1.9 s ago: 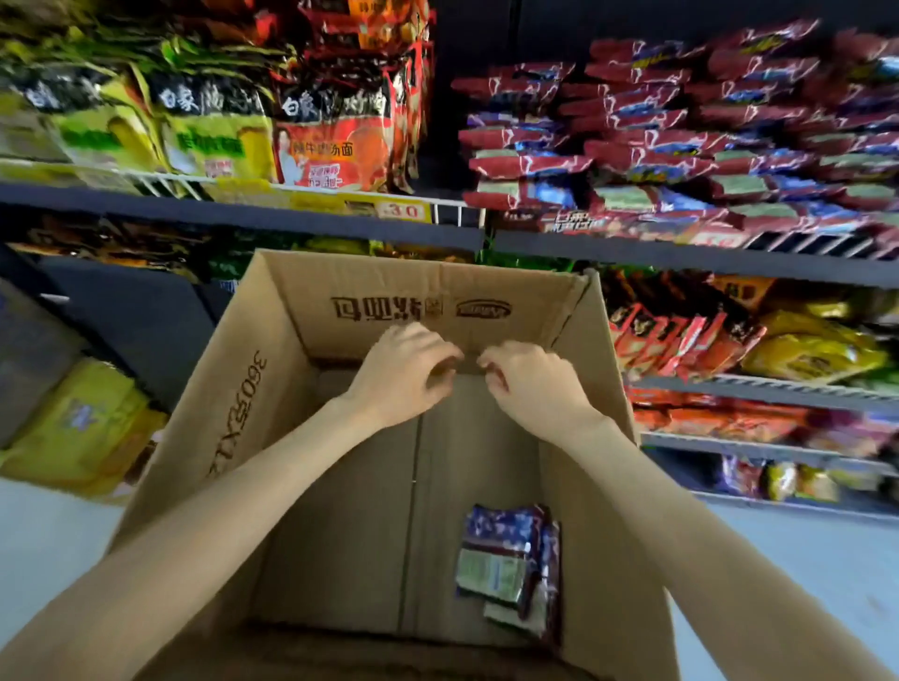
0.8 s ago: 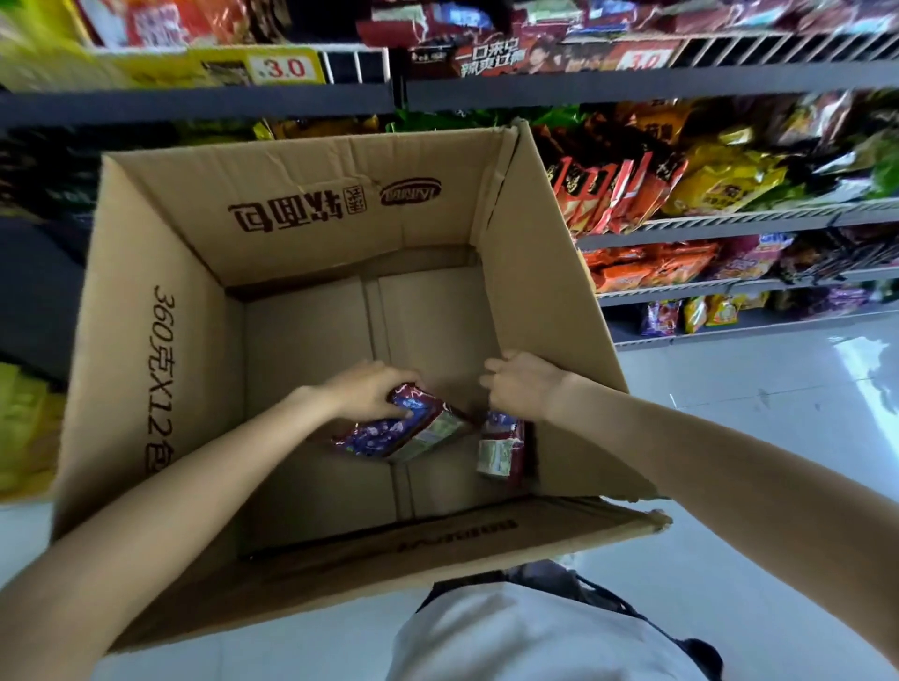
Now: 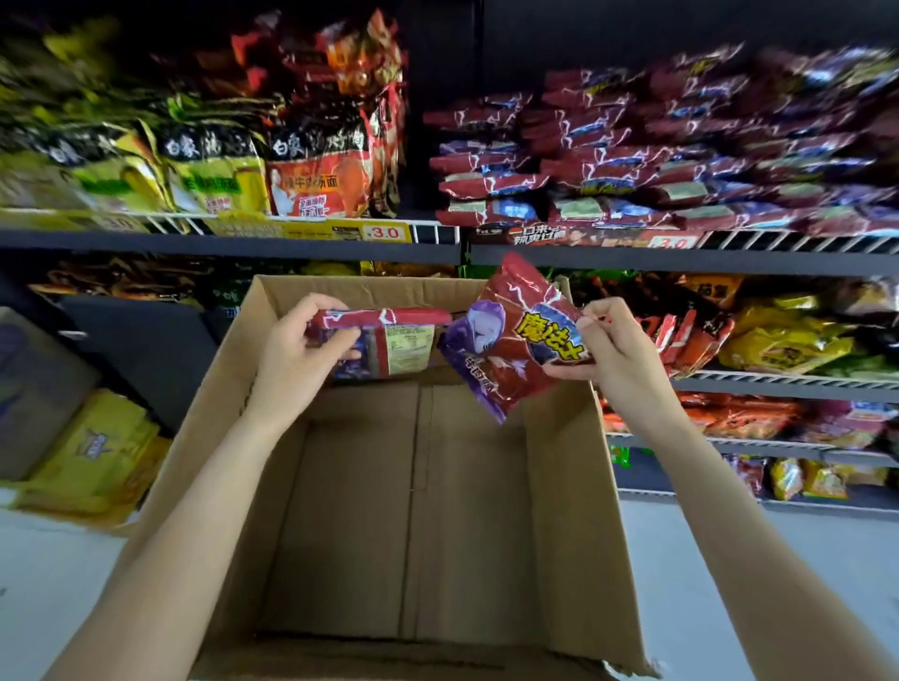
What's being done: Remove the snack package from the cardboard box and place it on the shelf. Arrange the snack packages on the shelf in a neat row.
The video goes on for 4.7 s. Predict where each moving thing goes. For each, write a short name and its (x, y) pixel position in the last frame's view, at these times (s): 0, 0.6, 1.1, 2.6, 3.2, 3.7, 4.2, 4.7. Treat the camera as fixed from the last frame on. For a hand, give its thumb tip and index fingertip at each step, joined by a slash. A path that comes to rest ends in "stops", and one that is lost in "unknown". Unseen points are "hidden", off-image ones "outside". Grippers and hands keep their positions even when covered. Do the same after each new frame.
dark red snack packet: (379, 343) (774, 155) (689, 56) (572, 30) (522, 64) (524, 65) (628, 3) hidden
dark red snack packet: (513, 337) outside outside outside outside (498, 32) outside hidden
left hand: (354, 326)/(352, 314) (642, 191)/(648, 141) (595, 91)/(613, 54) (542, 40)/(545, 11) (484, 84)/(497, 71) (495, 71)/(497, 60) (757, 14)/(753, 16) outside
right hand: (580, 312)/(576, 322) outside outside outside (566, 18)/outside (500, 59)/(487, 40) (825, 6)/outside outside

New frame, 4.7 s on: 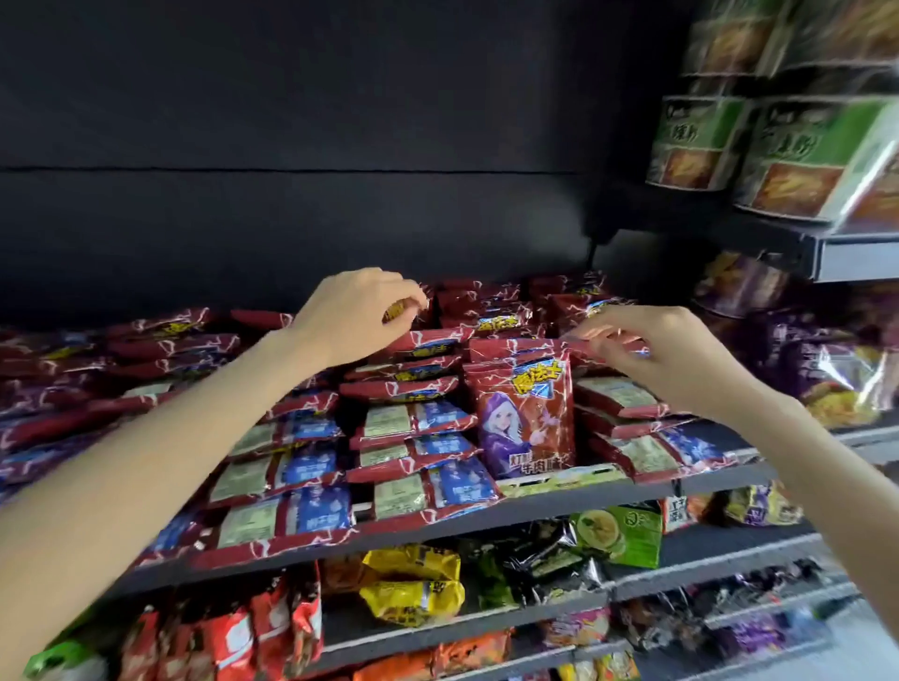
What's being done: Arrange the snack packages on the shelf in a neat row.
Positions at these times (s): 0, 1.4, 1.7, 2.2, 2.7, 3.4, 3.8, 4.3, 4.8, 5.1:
dark red snack packet: (523, 414) (523, 414) (523, 414) (523, 414) (519, 416) (571, 439) (580, 436) stops
dark red snack packet: (517, 347) (517, 347) (517, 347) (517, 347) (497, 357) (554, 416) (566, 417) stops
dark red snack packet: hidden (539, 341) (539, 341) (539, 341) (496, 348) (538, 396) (556, 392) stops
dark red snack packet: hidden (525, 334) (524, 343) (505, 348) (500, 341) (522, 380) (542, 377) stops
dark red snack packet: hidden hidden hidden hidden (523, 307) (524, 357) stops
dark red snack packet: hidden (500, 295) (500, 295) (500, 295) (500, 295) (500, 295) (487, 312) (484, 313) (489, 308) (493, 304)
left hand: (414, 304)/(427, 304) (531, 321)/(517, 319) (536, 330)/(519, 326) (514, 317)/(509, 325) (526, 312)/(501, 298) (505, 289)/(506, 293) (476, 296)/(481, 273) (497, 294)/(495, 262) (504, 274)/(511, 255) (487, 275)/(488, 259)
right hand: (592, 339)/(573, 335) (555, 281)/(559, 285) (534, 297)/(513, 316) (553, 415)/(526, 339) (548, 427)/(527, 351) (587, 417)/(550, 381) (560, 278)/(537, 266) (541, 289)/(535, 276) (543, 269)/(544, 270) (546, 269)/(542, 258)

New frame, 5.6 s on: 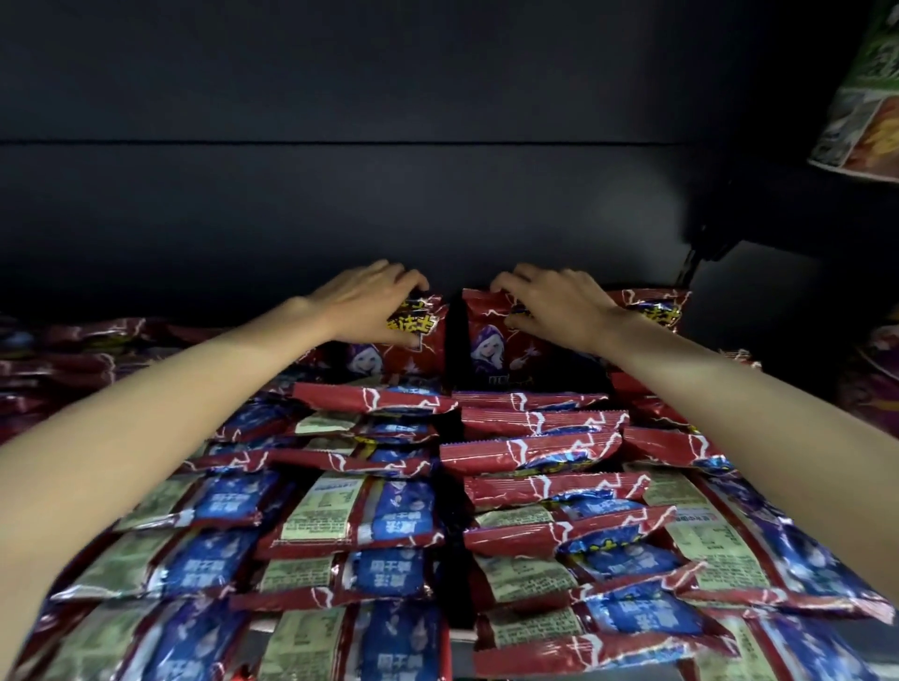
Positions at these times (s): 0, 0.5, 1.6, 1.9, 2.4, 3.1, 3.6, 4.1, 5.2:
dark red snack packet: (513, 340) (516, 311) (516, 311) (513, 332) (513, 331) (518, 328) (528, 332) (528, 332) (521, 312)
dark red snack packet: (646, 312) (646, 312) (646, 312) (646, 312) (646, 312) (613, 319) (610, 324) (619, 322) (623, 314)
dark red snack packet: (400, 337) (388, 324) (411, 320) (417, 323) (420, 330) (424, 335) (381, 318) stops
left hand: (421, 338)/(424, 282) (387, 322)/(396, 339) (421, 308)/(437, 272) (388, 324)/(441, 288) (415, 357)/(444, 301) (436, 335)/(481, 305) (502, 332)/(551, 315) (518, 330)/(554, 314) (213, 350)/(230, 326)
right hand: (505, 314)/(492, 279) (414, 342)/(406, 319) (440, 371)/(420, 351) (504, 310)/(490, 286) (509, 313)/(495, 276) (620, 288)/(623, 276) (618, 308)/(616, 287) (628, 307)/(616, 280) (271, 365)/(264, 311)

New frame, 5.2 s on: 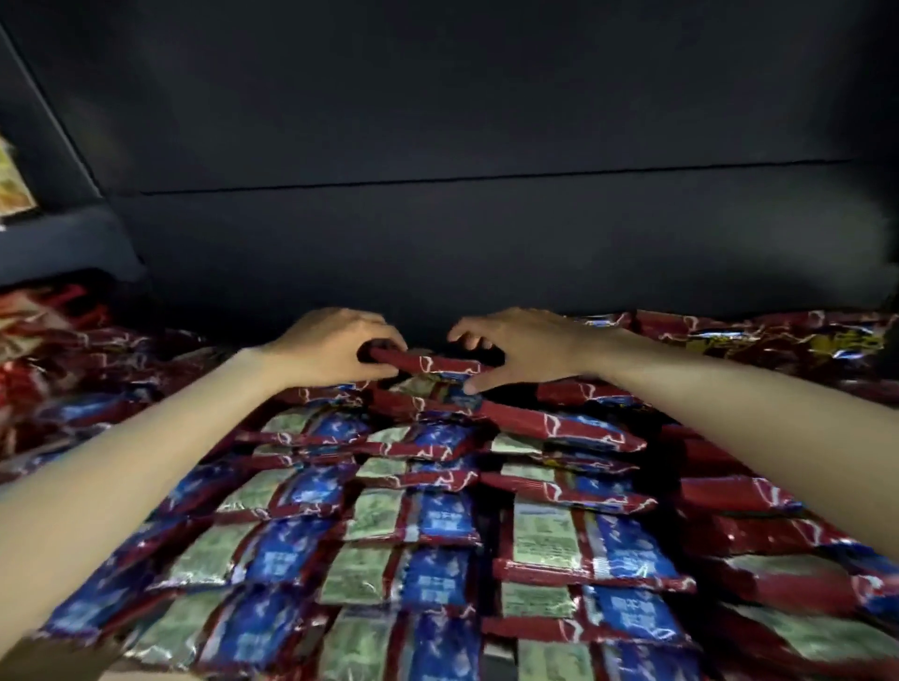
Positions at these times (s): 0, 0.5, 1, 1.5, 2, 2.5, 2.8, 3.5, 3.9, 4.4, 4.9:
dark red snack packet: (428, 365) (463, 313) (463, 337) (465, 342) (458, 351) (450, 359) stops
dark red snack packet: hidden (310, 353) (310, 353) (310, 353) (323, 340) (337, 327) (349, 316) (355, 327) (348, 332) (354, 346) (369, 350)
left hand: (403, 372)/(411, 348) (479, 369)/(482, 356) (476, 389)/(482, 386) (474, 393)/(478, 387) (385, 351)/(401, 331) (314, 305)/(311, 274) (361, 364)/(376, 362) (345, 433)/(377, 376) (327, 415)/(376, 370) (323, 427)/(371, 377) (357, 347)/(384, 312)
right hand: (463, 388)/(446, 335) (484, 296)/(469, 262) (481, 318)/(452, 289) (489, 320)/(457, 309) (463, 323)/(439, 304) (351, 313)/(338, 280) (383, 293)/(328, 262) (392, 291)/(335, 276) (372, 323)/(336, 299) (365, 334)/(348, 316) (450, 367)/(436, 335)

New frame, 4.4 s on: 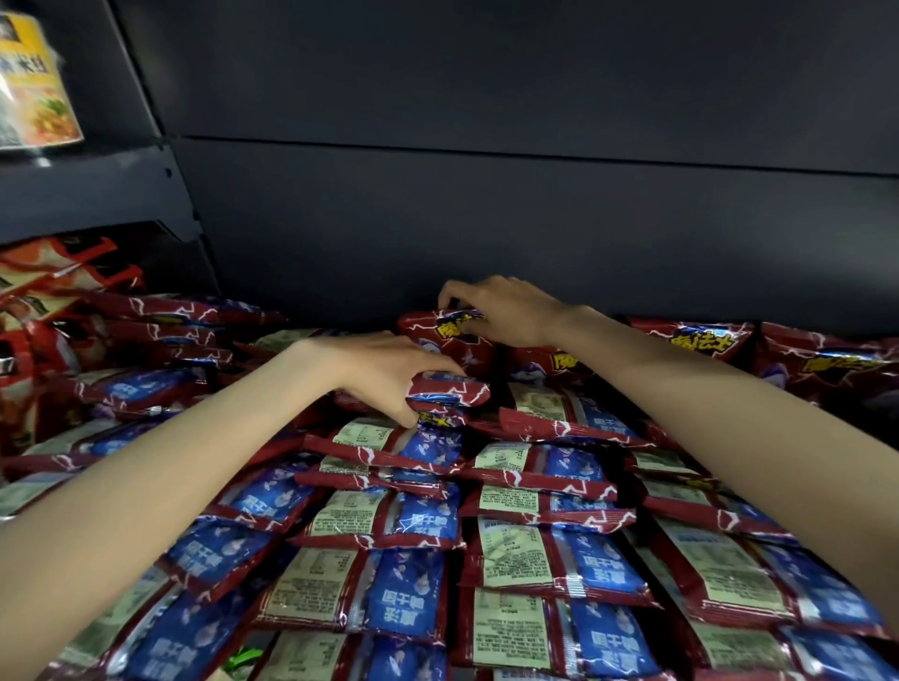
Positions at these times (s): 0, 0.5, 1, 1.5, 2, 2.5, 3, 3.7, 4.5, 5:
dark red snack packet: (169, 334) (169, 334) (169, 334) (169, 334) (169, 334) (169, 334) (169, 334) (169, 334) (169, 334) (196, 324)
dark red snack packet: (183, 309) (183, 309) (183, 309) (183, 309) (183, 309) (183, 309) (183, 309) (183, 309) (215, 312) (206, 269)
dark red snack packet: (695, 341) (695, 341) (695, 341) (681, 359) (679, 355) hidden hidden hidden hidden hidden
dark red snack packet: (548, 362) (550, 358) (551, 346) (556, 340) (564, 343) (541, 335) stops
dark red snack packet: (449, 337) (467, 342) (466, 346) (448, 323) stops
dark red snack packet: (299, 335) (299, 335) (299, 335) (299, 335) (299, 335) (299, 335) (248, 313) (286, 303) (288, 316) (301, 319)
left hand: (424, 426)/(471, 373) (447, 337)/(482, 302) (451, 344)/(497, 324) (512, 373)/(569, 345) (522, 379)/(579, 358) (400, 302)/(413, 301) (277, 315)/(288, 295) (298, 375)/(352, 353) (183, 320)/(217, 297) (213, 328)/(213, 295)
right hand: (461, 325)/(441, 303) (567, 368)/(550, 333) (603, 332)/(550, 320) (723, 371)/(678, 321) (710, 365)/(676, 319) (499, 328)/(489, 326) (315, 336)/(315, 297) (379, 288)/(312, 257) (313, 314)/(298, 294) (234, 277)/(227, 249)

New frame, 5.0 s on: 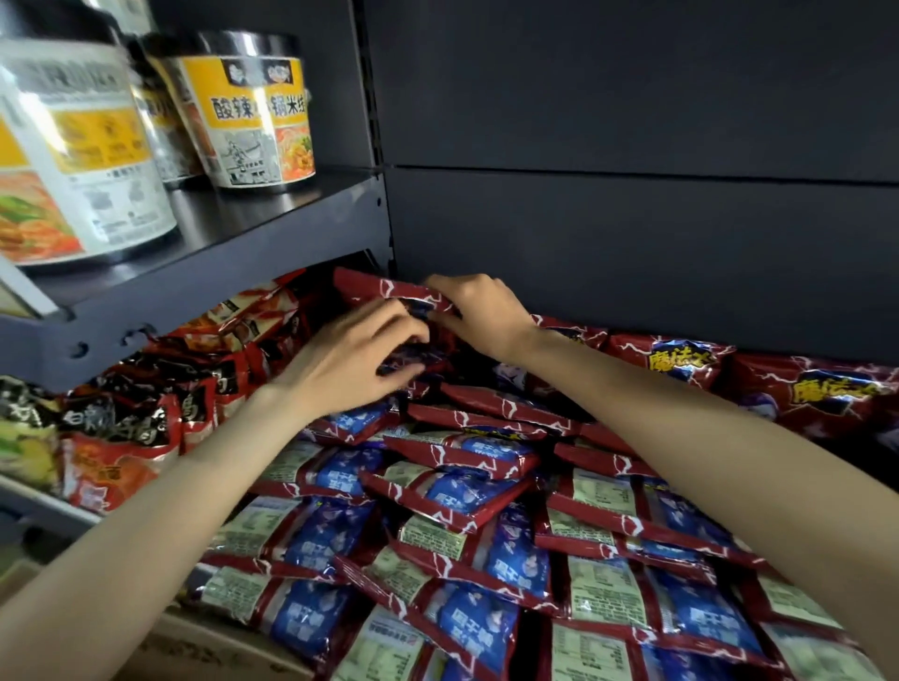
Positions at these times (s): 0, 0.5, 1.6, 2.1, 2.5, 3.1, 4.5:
dark red snack packet: (419, 359) (413, 377) (387, 386) (387, 386) (387, 386) (387, 386) hidden
dark red snack packet: (393, 295) (394, 306) (436, 349) (443, 346) (447, 349) (459, 352) hidden
dark red snack packet: (541, 358) (541, 358) (541, 358) (541, 358) (541, 358) (544, 355) (506, 338)
left hand: (418, 361)/(422, 327) (424, 412)/(444, 354) (428, 348)/(443, 315) (393, 323)/(445, 298) (417, 353)/(460, 327) (439, 336)/(483, 311) outside
right hand: (430, 306)/(422, 277) (428, 314)/(413, 281) (470, 329)/(451, 307) (498, 341)/(487, 336) (579, 331)/(566, 298) (577, 342)/(532, 332) outside

